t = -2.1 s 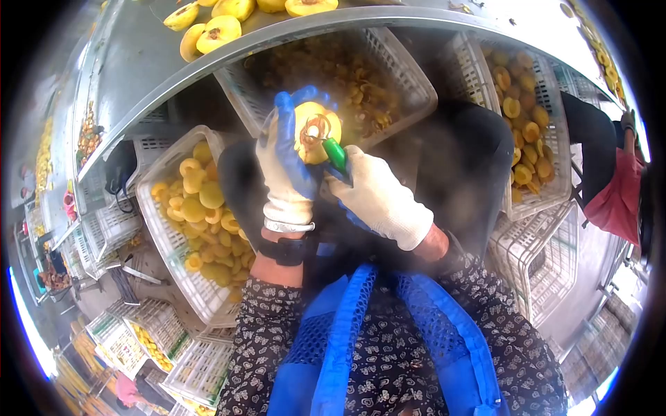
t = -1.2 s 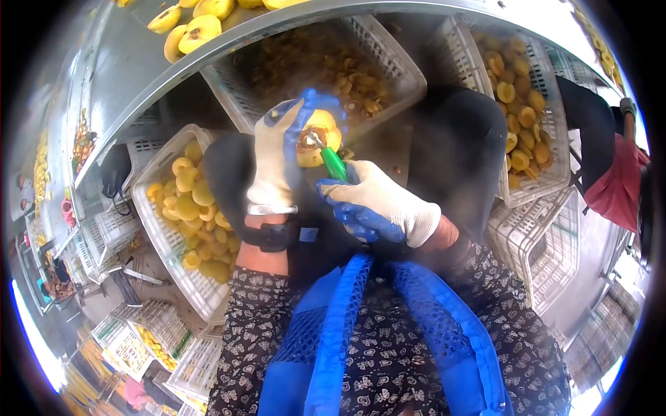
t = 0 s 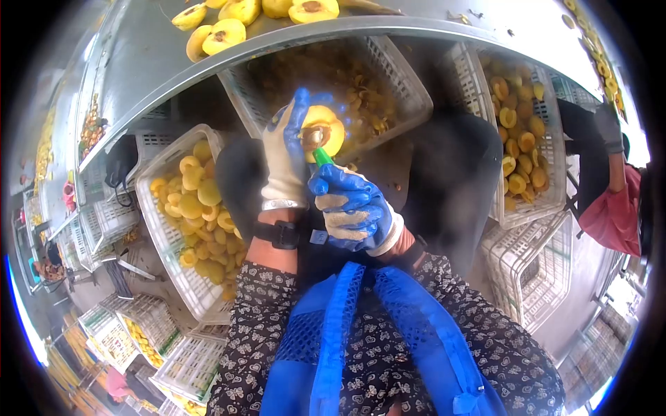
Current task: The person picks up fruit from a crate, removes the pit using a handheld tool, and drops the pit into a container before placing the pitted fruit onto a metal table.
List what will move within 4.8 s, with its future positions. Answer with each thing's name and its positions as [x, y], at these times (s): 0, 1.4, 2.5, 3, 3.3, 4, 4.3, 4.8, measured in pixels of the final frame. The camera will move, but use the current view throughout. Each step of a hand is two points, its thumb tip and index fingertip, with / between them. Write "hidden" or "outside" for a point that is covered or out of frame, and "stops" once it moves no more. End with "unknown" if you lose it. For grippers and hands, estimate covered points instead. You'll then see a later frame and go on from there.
green-handled pitting tool: [321, 154] [365, 121] [392, 89] [374, 39] [500, 75] [509, 86] [492, 77] [391, 114]
yellow peach half: [313, 10] [322, 4] [272, 17] [350, 119] [325, 151] [313, 166] [344, 104] [351, 110]
left hand: [299, 99]/[319, 100] [315, 10]/outside [279, 10]/outside [321, 20]/[313, 10] [306, 73]/[309, 79] [324, 152]/[313, 146] [349, 94]/[348, 92] [349, 89]/[361, 74]
right hand: [335, 169]/[326, 186] [364, 136]/[373, 136] [382, 99]/[378, 108] [361, 48]/[356, 57] [486, 80]/[466, 76] [491, 89]/[473, 92] [479, 82]/[464, 79] [373, 125]/[367, 132]

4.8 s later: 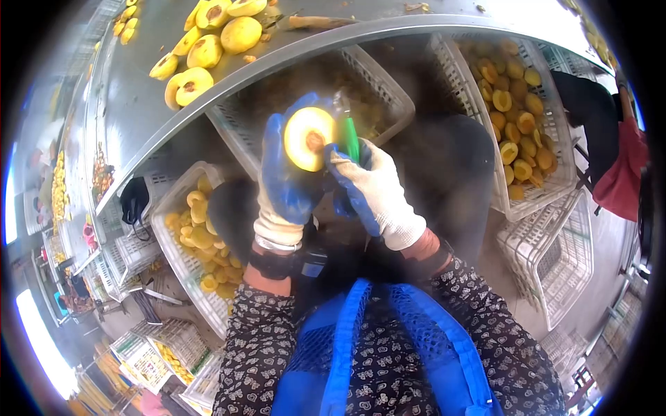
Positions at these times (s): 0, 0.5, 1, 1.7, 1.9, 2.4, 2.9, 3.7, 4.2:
green-handled pitting tool: [350, 133] [318, 168] [329, 188] [335, 195] [330, 189] [323, 195] [303, 152] [336, 128] [311, 123]
yellow peach half: [310, 138] [300, 152] [320, 169] [332, 177] [328, 170] [330, 167] [174, 232] hidden hidden
yellow peach half: [194, 85] [194, 85] [194, 85] [194, 85] [194, 85] [194, 85] [194, 85] [193, 73] [284, 169]
left hand: [296, 122]/[313, 100] [259, 130]/[299, 117] [311, 142]/[325, 142] [331, 140]/[345, 152] [320, 132]/[338, 144] [315, 131]/[328, 139] [147, 220]/[155, 208] [190, 71]/[180, 67] [272, 160]/[265, 127]
right hand: [329, 151]/[331, 155] [319, 195]/[336, 181] [329, 213]/[347, 210] [335, 216]/[336, 232] [333, 207]/[328, 224] [335, 208]/[321, 230] [303, 174]/[313, 173] [328, 146]/[332, 143] [299, 148]/[306, 152]

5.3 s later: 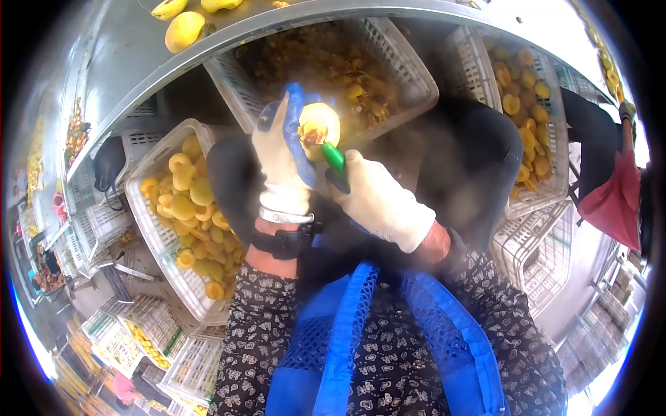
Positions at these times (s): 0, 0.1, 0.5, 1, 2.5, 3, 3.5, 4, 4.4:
green-handled pitting tool: [330, 153] [333, 161] [347, 169] [319, 165] [389, 79] [347, 85] [298, 145] [317, 100] [316, 140]
yellow peach half: [318, 128] [325, 134] [345, 145] [326, 121] hidden hidden hidden hidden hidden
yellow peach half: [184, 31] [184, 31] [184, 31] hidden [188, 22] [181, 77] [269, 124] [291, 146] [285, 119]
left hand: [301, 100]/[309, 99] [315, 98]/[323, 104] [350, 95]/[361, 115] [312, 99]/[306, 79] [200, 23]/[176, 16] [125, 85]/[172, 40] [210, 122]/[265, 82] [256, 123]/[292, 103] [240, 111]/[275, 83]
right hand: [332, 183]/[346, 176] [335, 189]/[347, 189] [354, 186]/[343, 212] [344, 164]/[318, 194] [377, 94]/[387, 108] [334, 121]/[344, 118] [300, 182]/[323, 167] [315, 137]/[330, 117] [316, 176]/[334, 162]

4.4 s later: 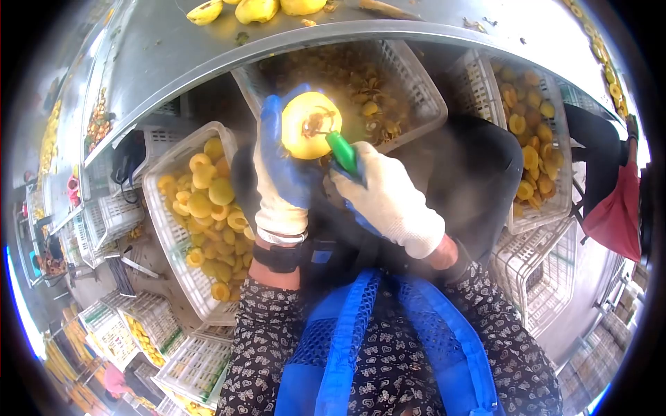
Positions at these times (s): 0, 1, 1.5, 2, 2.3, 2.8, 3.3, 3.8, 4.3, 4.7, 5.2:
green-handled pitting tool: [337, 146] [341, 149] [341, 158] [348, 169] [355, 177] [363, 188] [349, 173] [365, 146] [361, 154] [365, 152] [369, 151]
yellow peach half: [311, 125] [316, 129] [327, 132] [339, 143] [345, 149] [359, 161] [332, 125] [197, 154] [182, 199] [177, 220] [174, 235]
left hand: [275, 113]/[305, 92] [294, 108]/[299, 90] [316, 110]/[319, 100] [325, 104]/[336, 109] [340, 110]/[347, 116] [371, 128]/[365, 133] [310, 93]/[324, 91] [179, 161]/[187, 135] [178, 226]/[177, 227] [180, 239]/[181, 234] [169, 234]/[177, 233]
right hand: [335, 177]/[351, 166] [341, 176]/[356, 168] [338, 188]/[352, 180] [344, 197]/[353, 197] [350, 204]/[357, 217] [370, 202]/[364, 225] [365, 185]/[358, 206] [356, 158]/[357, 166] [354, 168]/[359, 176] [359, 165]/[364, 171] [364, 164]/[368, 170]

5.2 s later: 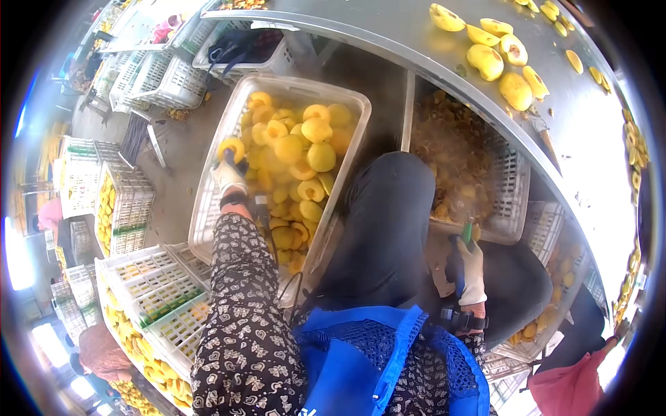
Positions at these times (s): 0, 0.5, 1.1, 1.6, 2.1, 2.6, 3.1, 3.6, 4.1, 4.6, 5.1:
green-handled pitting tool: [467, 230] [461, 228] [466, 234] [498, 227] [510, 230] [521, 236] [478, 228] [473, 252] [473, 254] [477, 259] [477, 261]
yellow peach half: [231, 151] [237, 124] [240, 121] hidden hidden hidden hidden hidden hidden hidden hidden
yellow peach half: [446, 18] [446, 18] [446, 18] [446, 18] [466, 24] [500, 191] [489, 211] [478, 233] stops
left hand: [229, 147]/[234, 152] [233, 125]/[230, 128] [227, 123]/[229, 122] [449, 3]/outside [476, 24]/[468, 19] [500, 148]/[519, 159] [499, 194]/[503, 183] [502, 211]/[493, 213] [495, 219]/[486, 210] [498, 213]/[493, 213] [494, 207]/[490, 211]
right hand: [458, 236]/[455, 241] [451, 233]/[447, 238] [454, 239]/[454, 243] [487, 235]/[487, 232] [501, 236]/[498, 230] [505, 253]/[504, 250] [463, 250]/[474, 250] [461, 272]/[454, 273] [457, 273]/[450, 275] [462, 276]/[455, 282] [470, 274]/[460, 284]

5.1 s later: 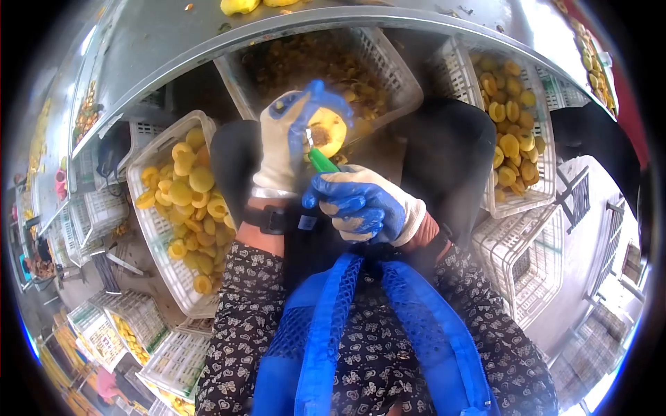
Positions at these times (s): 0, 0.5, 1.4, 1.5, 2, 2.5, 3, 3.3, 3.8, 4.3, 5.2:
green-handled pitting tool: [318, 159] [332, 96] [347, 142] [348, 139] [340, 125] [352, 113] [320, 90] [297, 92] [348, 72] [300, 94] [308, 124]
yellow peach half: [325, 132] [222, 100] hidden hidden hidden hidden hidden hidden hidden hidden hidden
yellow peach half: [239, 5] [239, 5] [239, 5] [239, 5] [239, 5] outside [252, 70] [266, 84] [268, 79] [280, 81] [298, 96]
left hand: [315, 96]/[324, 101] [179, 96]/[214, 68] [246, 238]/[240, 239] [257, 240]/[251, 241] [172, 56]/[165, 47] [240, 2]/outside [200, 53]/[244, 36] [223, 62]/[263, 50] [226, 61]/[256, 50] [244, 58]/[272, 50] [273, 61]/[303, 63]
right hand: [324, 176]/[320, 194] [329, 121]/[338, 126] [338, 156]/[348, 150] [346, 151]/[354, 140] [340, 137]/[348, 131] [346, 126]/[359, 124] [311, 118]/[332, 115] [294, 119]/[315, 101] [346, 98]/[365, 94] [299, 121]/[319, 115] [304, 151]/[322, 145]

